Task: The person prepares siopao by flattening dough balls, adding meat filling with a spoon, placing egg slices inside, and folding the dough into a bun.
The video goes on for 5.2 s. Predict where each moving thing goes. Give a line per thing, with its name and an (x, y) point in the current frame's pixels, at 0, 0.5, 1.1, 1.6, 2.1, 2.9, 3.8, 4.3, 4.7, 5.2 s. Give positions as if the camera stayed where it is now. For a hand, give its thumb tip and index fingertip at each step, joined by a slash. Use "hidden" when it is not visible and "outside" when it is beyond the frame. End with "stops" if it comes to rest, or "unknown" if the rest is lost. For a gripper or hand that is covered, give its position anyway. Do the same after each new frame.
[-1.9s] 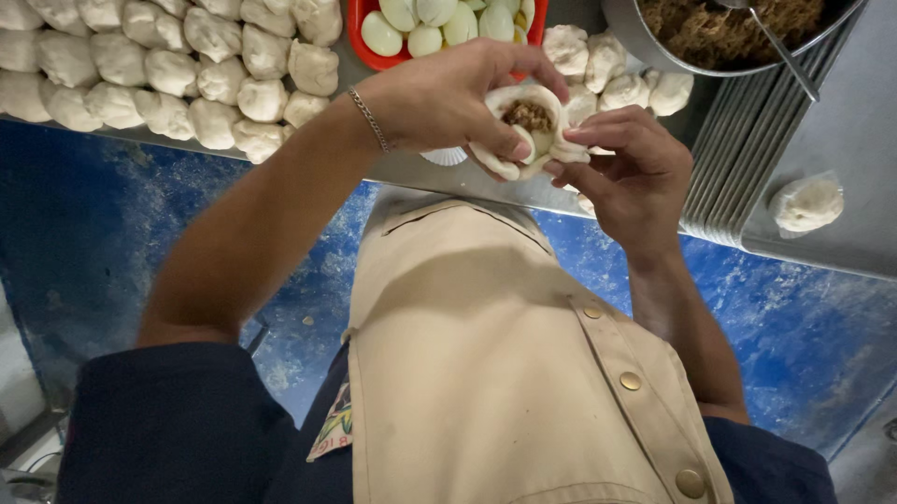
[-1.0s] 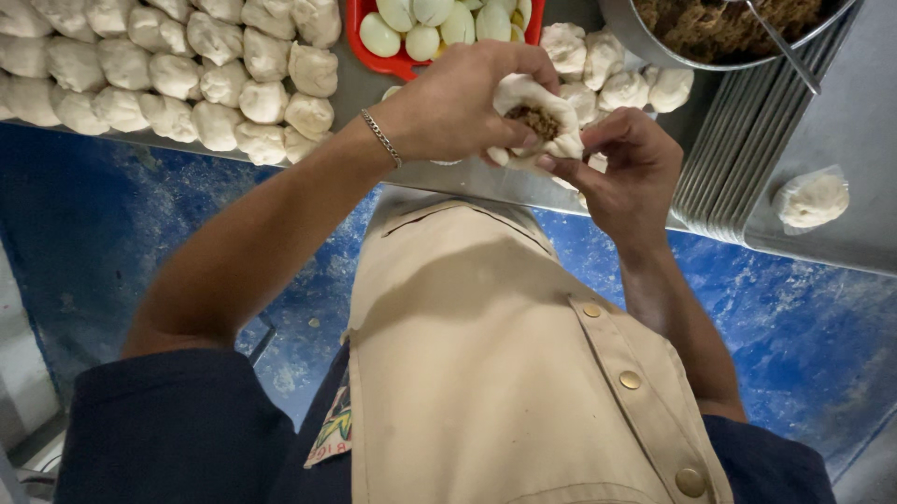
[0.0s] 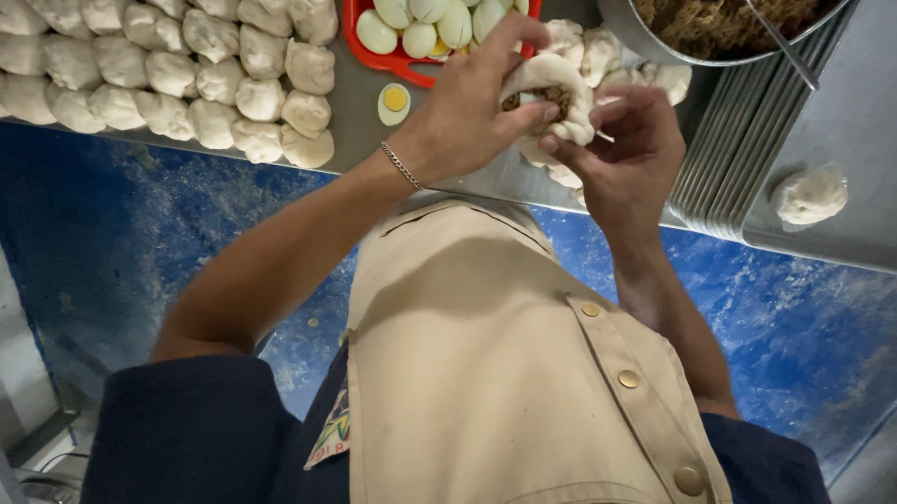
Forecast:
filled dough bun: (547, 102) (548, 107) (553, 110) (568, 93) (557, 122) (550, 120) (541, 102) (536, 100) (529, 87) (536, 73)
left hand: (548, 112)/(537, 49) (554, 112)/(567, 66) (550, 113)/(544, 73) (562, 85)/(560, 40) (562, 108)/(566, 80) (549, 147)/(577, 89) (519, 59)/(543, 41) (517, 59)/(548, 55) (504, 45)/(525, 42) (511, 44)/(532, 38)
right hand: (548, 141)/(598, 104) (544, 135)/(594, 116) (555, 141)/(610, 88) (566, 137)/(628, 87) (569, 169)/(581, 133) (581, 149)/(627, 82) (554, 144)/(582, 117) (544, 133)/(576, 103) (531, 122)/(562, 89) (543, 120)/(559, 57)

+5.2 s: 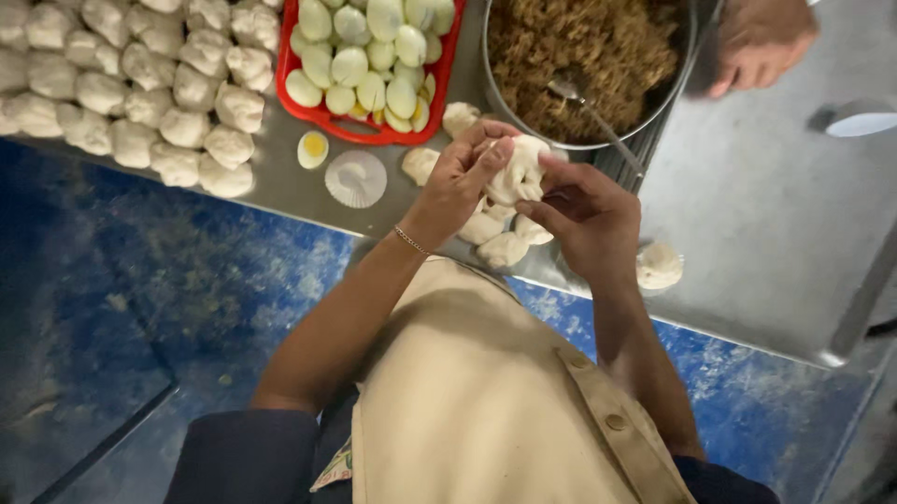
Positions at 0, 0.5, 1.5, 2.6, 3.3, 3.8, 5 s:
filled dough bun: (520, 169) (497, 175) (478, 206) (468, 223) (497, 188) (471, 217) (345, 210)
white fluted paper liner: (356, 178) (356, 178) (356, 178) (356, 178) (356, 178) (356, 178) (347, 214)
left hand: (504, 146)/(518, 144) (487, 141)/(516, 142) (490, 166)/(520, 166) (513, 181)/(524, 223) (495, 154)/(526, 176) (389, 196)/(409, 190) (357, 191)/(395, 196)
right hand: (523, 205)/(539, 162) (527, 196)/(538, 170) (493, 225)/(509, 205) (491, 241)/(492, 220) (511, 211)/(524, 191) (465, 248)/(474, 210) (380, 231)/(413, 208)

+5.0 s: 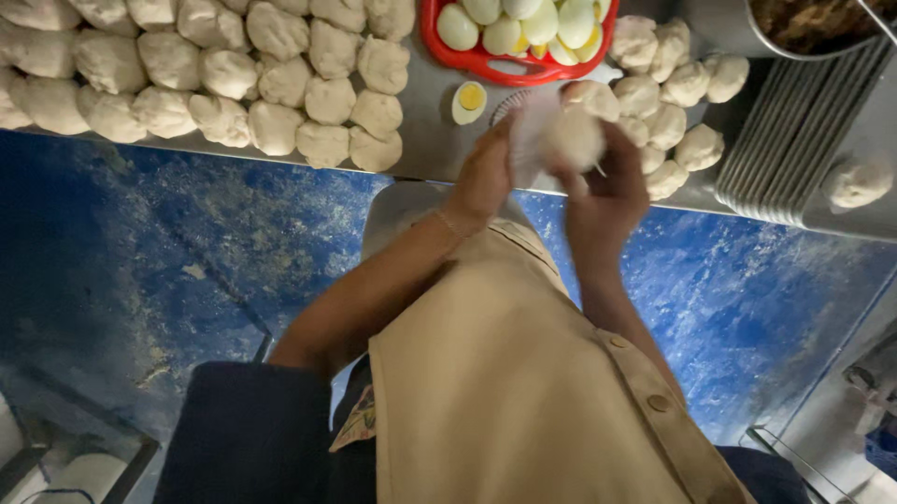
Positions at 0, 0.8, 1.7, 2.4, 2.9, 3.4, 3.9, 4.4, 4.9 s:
filled dough bun: (573, 139) (681, 198) outside outside stops
white fluted paper liner: (530, 140) (569, 207) (715, 177) (792, 197) hidden hidden hidden hidden hidden
dough piece: (593, 98) (593, 98) (593, 98) (593, 98) (593, 98) (593, 98) (605, 118) (644, 98) (646, 99)
left hand: (512, 109)/(550, 109) (634, 118)/(662, 169) (791, 78)/(819, 109) (554, 98)/(560, 92) (410, 139)/(400, 111) (479, 124)/(474, 110) (556, 89)/(566, 76) outside outside/(754, 18)
right hand: (556, 156)/(597, 121) (637, 221)/(643, 179) (891, 163)/outside (765, 206)/outside (716, 161)/(740, 138) (629, 120)/(651, 93) (611, 118)/(632, 107) (813, 150)/(855, 57) outside

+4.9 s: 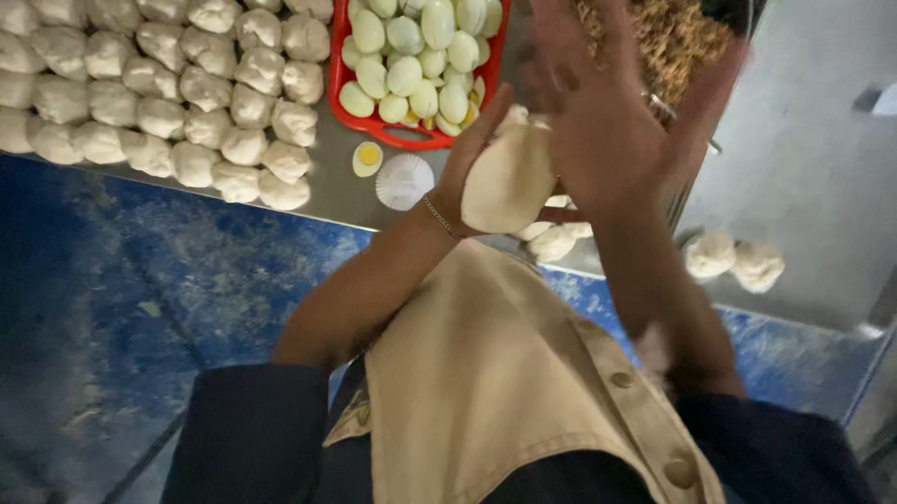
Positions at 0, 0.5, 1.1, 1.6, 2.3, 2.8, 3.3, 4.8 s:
dough piece: (509, 178) (506, 176) (534, 186) (513, 173) (540, 178) (530, 184) (545, 185) (549, 152)
left hand: (493, 94)/(572, 129) (476, 75)/(572, 102) (479, 140)/(544, 97) (478, 91)/(556, 110) (464, 91)/(559, 105) (491, 106)/(567, 131) (487, 84)/(581, 107) (476, 127)/(526, 104)
right hand: (627, 143)/(573, 24) (574, 167)/(621, 36) (509, 168)/(546, 62) (557, 137)/(552, 58) (526, 260)/(590, 91) (492, 215)/(549, 76) (706, 193)/(653, 87) (546, 173)/(575, 125)

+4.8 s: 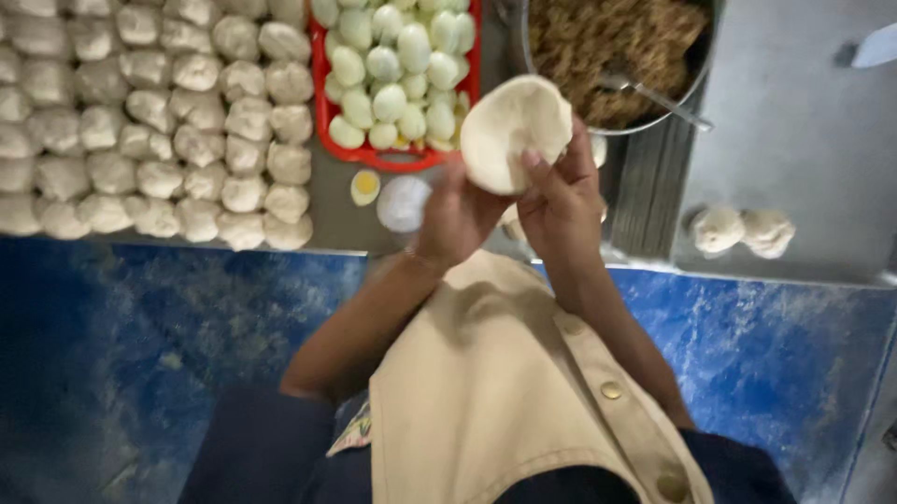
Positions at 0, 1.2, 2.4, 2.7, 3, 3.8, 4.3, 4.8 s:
dough piece: (514, 134) (513, 142) (491, 107) (491, 113) (484, 107) (524, 82) (522, 57) (515, 57)
metal spoon: (655, 97) (674, 39) (679, 33) (628, 66) (631, 74) (614, 75) (561, 62) (556, 68)
left hand: (452, 116)/(502, 85) (517, 164)/(512, 126) (502, 109)/(502, 85) (493, 114)/(500, 98) (475, 100)/(489, 89) (487, 50)/(531, 48) (461, 24)/(519, 18) (471, 32)/(510, 21)
right hand: (529, 155)/(555, 100) (697, 64)/(699, 55) (704, 71)/(692, 46) (638, 74)/(634, 63) (650, 82)/(648, 71) (643, 102)/(640, 84) (603, 114)/(586, 72) (600, 117)/(574, 80)

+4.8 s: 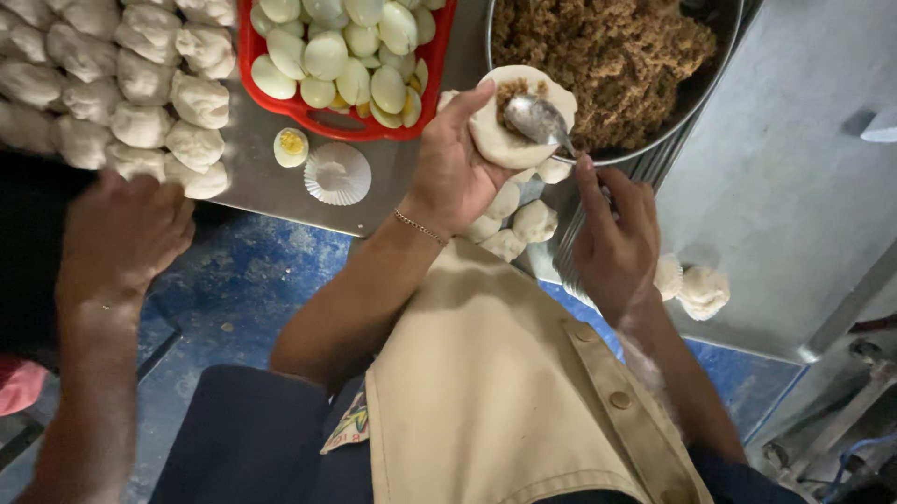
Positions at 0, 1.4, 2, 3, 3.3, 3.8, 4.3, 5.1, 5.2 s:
dough piece: (523, 116) (503, 138) (511, 128) (553, 126) (556, 122) (551, 124) (543, 124) (548, 135) (549, 135)
metal spoon: (565, 143) (684, 63) (660, 82) (612, 129) (611, 124) (630, 133) (673, 149) (661, 161) (697, 159)
left hand: (480, 81)/(523, 77) (491, 129)/(510, 115) (500, 119)/(517, 107) (513, 86)/(562, 86) (532, 103)/(561, 85) (561, 139)/(566, 98) (551, 118)/(561, 97) (566, 136)/(573, 106) (565, 132)/(571, 105)
right hand: (600, 197)/(581, 159) (704, 118)/(697, 85) (691, 96)/(683, 88) (655, 185)/(641, 152) (653, 188)/(641, 155) (664, 185)/(657, 164) (702, 191)/(701, 173) (728, 187)/(700, 180) (769, 203)/(734, 186)

